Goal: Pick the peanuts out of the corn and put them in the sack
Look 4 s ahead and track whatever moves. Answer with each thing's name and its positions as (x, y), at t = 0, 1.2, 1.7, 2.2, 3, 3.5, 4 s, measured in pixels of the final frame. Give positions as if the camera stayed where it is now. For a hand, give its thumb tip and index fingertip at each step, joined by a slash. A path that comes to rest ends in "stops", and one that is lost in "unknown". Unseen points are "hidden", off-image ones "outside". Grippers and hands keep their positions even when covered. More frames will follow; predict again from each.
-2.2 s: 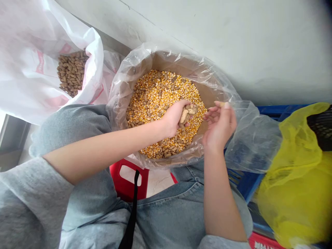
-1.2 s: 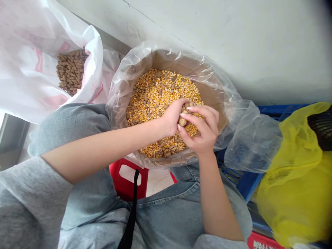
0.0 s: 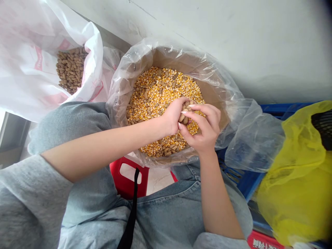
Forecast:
handful of peanuts in shells: (185, 113) (187, 110) (187, 110) (187, 109) (159, 84) (9, 24) hidden
left hand: (192, 100)/(190, 105) (191, 99)/(194, 101) (190, 99)/(191, 102) (190, 99)/(191, 103) (162, 70)/(165, 69) (5, 18)/outside (17, 33)/(51, 44)
right hand: (181, 125)/(183, 113) (172, 126)/(172, 120) (195, 120)/(199, 114) (183, 126)/(184, 121) (194, 119)/(193, 112) (183, 124)/(179, 120) (176, 122)/(172, 119)

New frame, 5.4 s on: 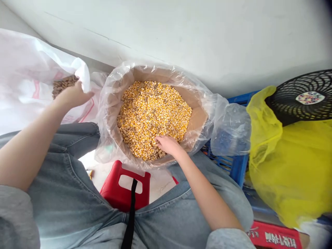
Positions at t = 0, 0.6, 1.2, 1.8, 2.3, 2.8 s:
white plastic sack: hidden (56, 80) (36, 78) (45, 77) stops

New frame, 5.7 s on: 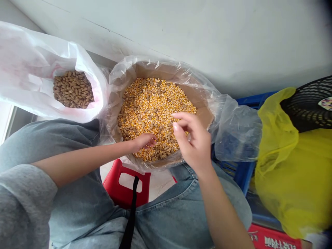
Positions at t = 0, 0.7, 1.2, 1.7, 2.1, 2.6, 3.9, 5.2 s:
right hand: (175, 127)/(174, 117) (162, 146)/(161, 147) (154, 145)/(156, 146) (151, 141)/(151, 143) (160, 137)/(162, 137) (165, 144)/(163, 144) (156, 133)/(154, 134) (160, 140)/(160, 138)

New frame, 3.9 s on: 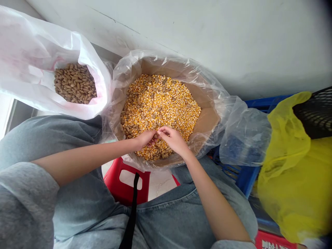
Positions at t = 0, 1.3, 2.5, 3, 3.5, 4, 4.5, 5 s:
right hand: (160, 133)/(158, 133) (163, 139)/(163, 138) (164, 137)/(161, 128) (163, 139)/(161, 138) (168, 141)/(163, 134) (164, 137)/(163, 134) (160, 130)/(158, 126) (151, 140)/(151, 135)

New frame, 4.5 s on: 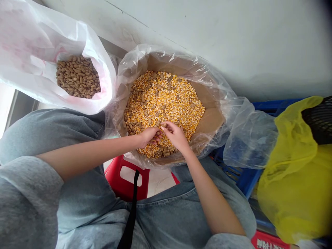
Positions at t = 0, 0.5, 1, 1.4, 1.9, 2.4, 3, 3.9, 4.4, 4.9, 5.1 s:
left hand: (161, 130)/(162, 134) (160, 129)/(161, 133) (163, 131)/(163, 135) (162, 131)/(163, 134) (162, 131)/(163, 135) (162, 131)/(163, 135) (159, 128)/(161, 131) (162, 127)/(163, 131) (162, 128)/(163, 132) (162, 127)/(163, 131) (160, 124)/(162, 126)
right hand: (164, 129)/(162, 124) (155, 138)/(155, 133) (164, 134)/(164, 134) (164, 149)/(163, 147) (166, 158)/(163, 155) (165, 142)/(164, 138) (164, 128)/(161, 129) (166, 127)/(164, 122) (159, 140)/(157, 135) (168, 125)/(165, 124) (162, 131)/(158, 129)

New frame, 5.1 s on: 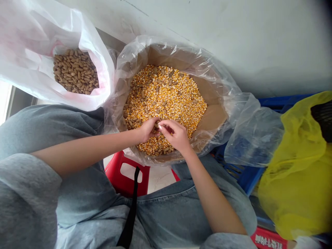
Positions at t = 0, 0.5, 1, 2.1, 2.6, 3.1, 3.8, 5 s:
handful of peanuts in shells: (156, 127) (157, 126) (157, 126) (158, 128) (156, 125) (157, 116) (158, 120) (155, 122)
left hand: (161, 120)/(162, 123) (163, 121)/(163, 124) (163, 121)/(162, 123) (163, 121)/(164, 125) (161, 117)/(162, 121) (161, 108)/(163, 110) (162, 114)/(163, 116) (160, 115)/(161, 117)
right hand: (162, 127)/(158, 126) (158, 133)/(152, 129) (159, 132)/(153, 129) (166, 135)/(165, 133) (167, 134)/(165, 134) (167, 130)/(166, 128) (165, 129)/(163, 126) (168, 125)/(167, 122)

